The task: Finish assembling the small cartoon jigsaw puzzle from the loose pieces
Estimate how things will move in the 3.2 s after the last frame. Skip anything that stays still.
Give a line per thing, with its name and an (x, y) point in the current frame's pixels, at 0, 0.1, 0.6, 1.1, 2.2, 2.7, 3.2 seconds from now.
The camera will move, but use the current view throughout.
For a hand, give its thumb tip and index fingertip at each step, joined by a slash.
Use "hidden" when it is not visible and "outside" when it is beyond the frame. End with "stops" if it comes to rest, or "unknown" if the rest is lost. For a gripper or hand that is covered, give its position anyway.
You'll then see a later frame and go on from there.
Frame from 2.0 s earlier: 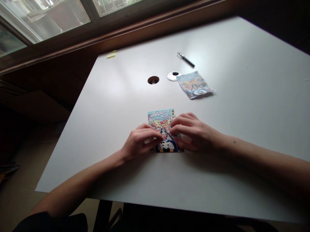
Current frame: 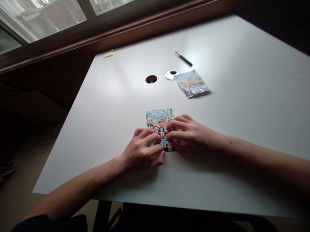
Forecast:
cartoon jigsaw puzzle: (161, 129) (161, 129) (161, 129) (161, 129) (161, 129) (168, 125) (217, 107)
printed cartoon reference sheet: (192, 84) (192, 84) (192, 84) (190, 83) (187, 86) (170, 119) (222, 98)
left hand: (162, 151)/(163, 150) (161, 149)/(163, 146) (164, 147)/(160, 119) (156, 145)/(154, 124) (157, 151)/(155, 126) (161, 146)/(159, 121) (220, 123)/(205, 100)
right hand: (173, 141)/(169, 140) (173, 141)/(168, 140) (168, 142)/(161, 120) (193, 97)/(184, 93) (197, 93)/(193, 93) (172, 129)/(168, 122) (216, 107)/(216, 103)

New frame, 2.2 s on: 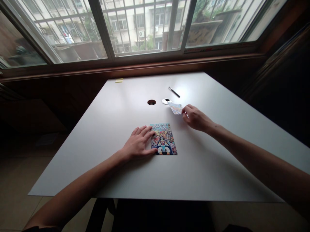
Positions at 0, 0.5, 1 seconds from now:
cartoon jigsaw puzzle: (163, 139) (165, 134) (197, 124)
printed cartoon reference sheet: (177, 109) (168, 127) (198, 119)
left hand: (158, 151)/(156, 133) (161, 147)/(159, 130) (198, 133)/(189, 119)
right hand: (183, 113)/(181, 114) (168, 135)/(165, 130) (196, 124)/(196, 122)

